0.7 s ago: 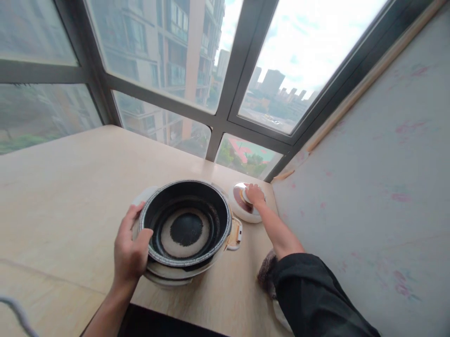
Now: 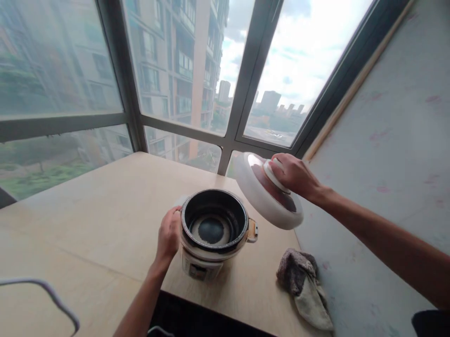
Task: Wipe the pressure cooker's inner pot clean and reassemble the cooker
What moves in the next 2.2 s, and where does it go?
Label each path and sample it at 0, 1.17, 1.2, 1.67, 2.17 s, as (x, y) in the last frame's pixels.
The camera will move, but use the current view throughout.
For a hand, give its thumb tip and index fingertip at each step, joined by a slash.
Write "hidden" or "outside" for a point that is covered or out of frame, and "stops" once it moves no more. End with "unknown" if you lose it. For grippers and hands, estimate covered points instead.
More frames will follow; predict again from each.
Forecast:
white and gold pressure cooker body: (213, 238) (207, 254) stops
white and red pressure cooker lid: (269, 190) (218, 215) (219, 216) (221, 216) (214, 219)
left hand: (177, 212)/(180, 206) (179, 203)/(182, 213) (178, 203)/(182, 214) (177, 203)/(178, 216) (177, 203)/(178, 217)
right hand: (270, 164)/(270, 165) (212, 190)/(219, 189) (213, 190)/(220, 189) (215, 192)/(222, 190) (208, 195)/(215, 192)

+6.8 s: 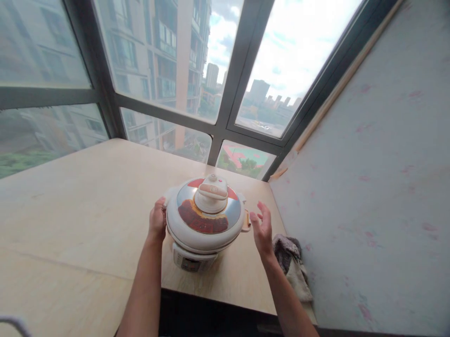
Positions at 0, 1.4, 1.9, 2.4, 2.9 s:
white and gold pressure cooker body: hidden (265, 250) (291, 254) (292, 254) (287, 253)
white and red pressure cooker lid: (207, 212) (261, 222) (289, 227) (293, 226) (295, 227)

